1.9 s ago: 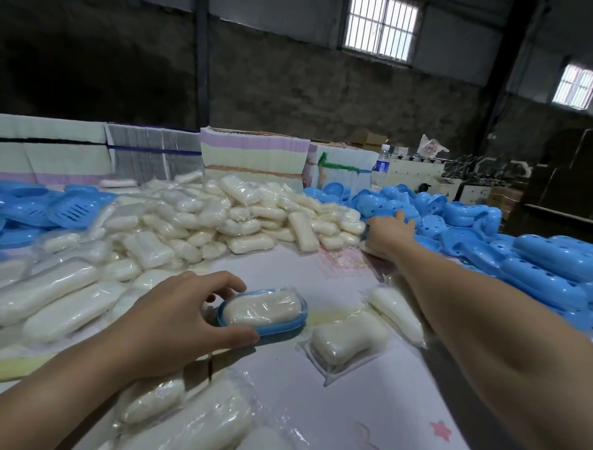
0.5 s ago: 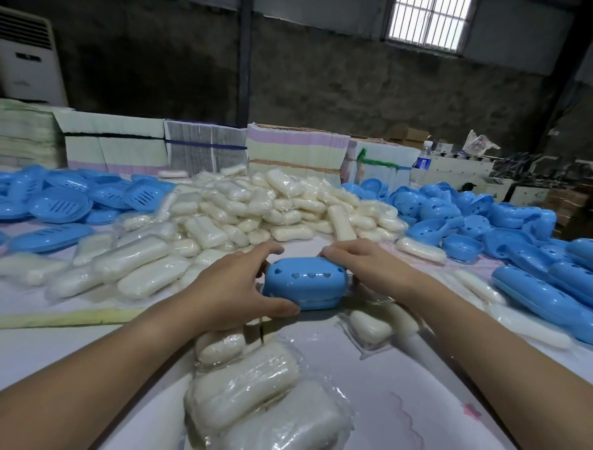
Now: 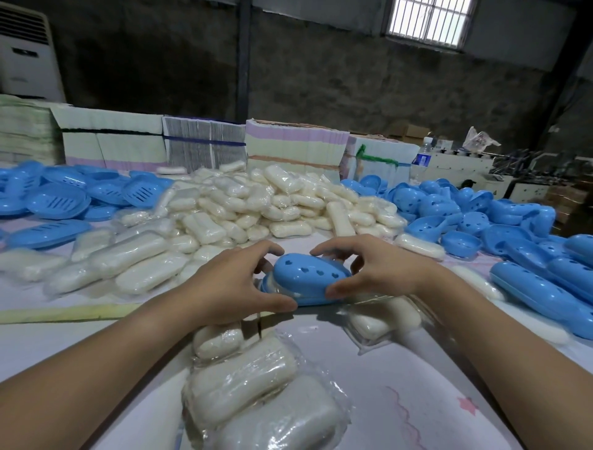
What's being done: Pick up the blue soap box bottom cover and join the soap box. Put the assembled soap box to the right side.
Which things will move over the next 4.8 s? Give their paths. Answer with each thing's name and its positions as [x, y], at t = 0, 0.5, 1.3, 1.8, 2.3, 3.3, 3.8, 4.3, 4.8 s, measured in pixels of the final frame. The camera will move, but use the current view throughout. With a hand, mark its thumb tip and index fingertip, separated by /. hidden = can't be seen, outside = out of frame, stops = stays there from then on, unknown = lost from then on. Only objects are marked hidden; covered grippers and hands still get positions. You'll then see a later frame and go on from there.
blue slotted soap box half: [304, 300] [299, 302] [299, 297] [298, 270] [304, 262] [542, 261] [565, 279] stops
blue soap box cover with heart holes: [310, 276] [300, 279] [297, 277] [297, 254] [311, 248] [546, 253] [568, 267] stops
left hand: [296, 305]/[289, 253] [292, 310]/[289, 256] [294, 296]/[289, 252] [286, 277]/[283, 254] [292, 270]/[296, 226] [267, 274]/[271, 251] [274, 276]/[283, 259] [266, 274]/[278, 273] [245, 260]/[252, 264]
right hand: [327, 289]/[310, 254] [314, 292]/[297, 256] [315, 301]/[294, 256] [311, 281]/[298, 250] [309, 263]/[296, 234] [537, 253]/[556, 253] [478, 234]/[477, 225] [291, 230]/[286, 237] [261, 247]/[250, 249]

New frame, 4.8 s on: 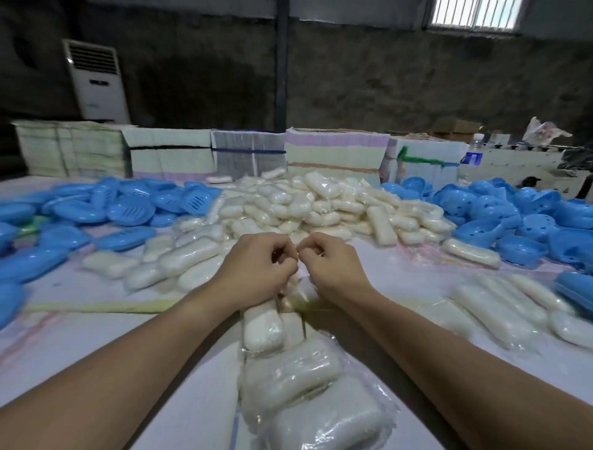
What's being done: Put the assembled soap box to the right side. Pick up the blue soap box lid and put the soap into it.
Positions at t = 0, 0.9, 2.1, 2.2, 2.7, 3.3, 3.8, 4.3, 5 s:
blue slotted soap box half: [125, 238] [137, 247] [334, 289] [333, 291] [336, 302] [349, 304] [348, 308] stops
wrapped white soap bar: [437, 317] [437, 317] [437, 317] [437, 317] [415, 322] [401, 244] [352, 280] [339, 295] [335, 294]
left hand: [289, 264]/[295, 267] [152, 236]/[129, 227] [341, 299]/[317, 259] [341, 308]/[322, 259] [340, 328]/[330, 257] [347, 328]/[336, 262] [345, 328]/[335, 264] [342, 327]/[331, 264] [340, 325]/[330, 270]
right hand: [303, 252]/[293, 253] [265, 263]/[257, 258] [355, 208]/[345, 203] [346, 220]/[334, 217] [418, 349]/[378, 303] [389, 249]/[394, 207] [362, 283]/[367, 257] [372, 289]/[361, 277] [404, 233]/[397, 226]

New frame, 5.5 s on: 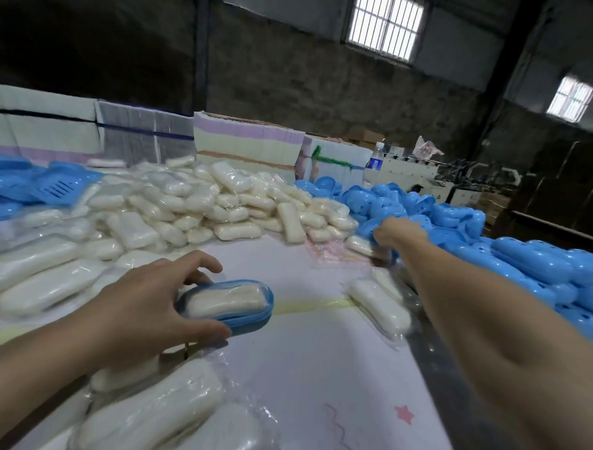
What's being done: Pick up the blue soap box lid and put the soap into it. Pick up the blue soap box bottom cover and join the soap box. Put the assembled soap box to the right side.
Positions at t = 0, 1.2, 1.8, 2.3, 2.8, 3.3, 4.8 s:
blue slotted soap box half: [228, 318] [228, 320] [227, 318] [221, 319] [229, 318] [231, 292] [542, 258]
wrapped white soap bar: [225, 301] [218, 303] [184, 303] [174, 298] [175, 294] hidden hidden
blue soap box cover with heart holes: [374, 228] [234, 259] [211, 304] [197, 312] [204, 313] [205, 286] [561, 245]
left hand: [228, 342]/[228, 265] [227, 340]/[219, 253] [225, 335]/[216, 252] [221, 334]/[215, 254] [218, 324]/[217, 276] [214, 297]/[218, 264] [194, 277]/[204, 265]
right hand: [386, 235]/[390, 231] [272, 254]/[251, 230] [246, 313]/[227, 265] [236, 310]/[215, 270] [235, 321]/[211, 273] [245, 294]/[237, 261] [491, 228]/[498, 215]

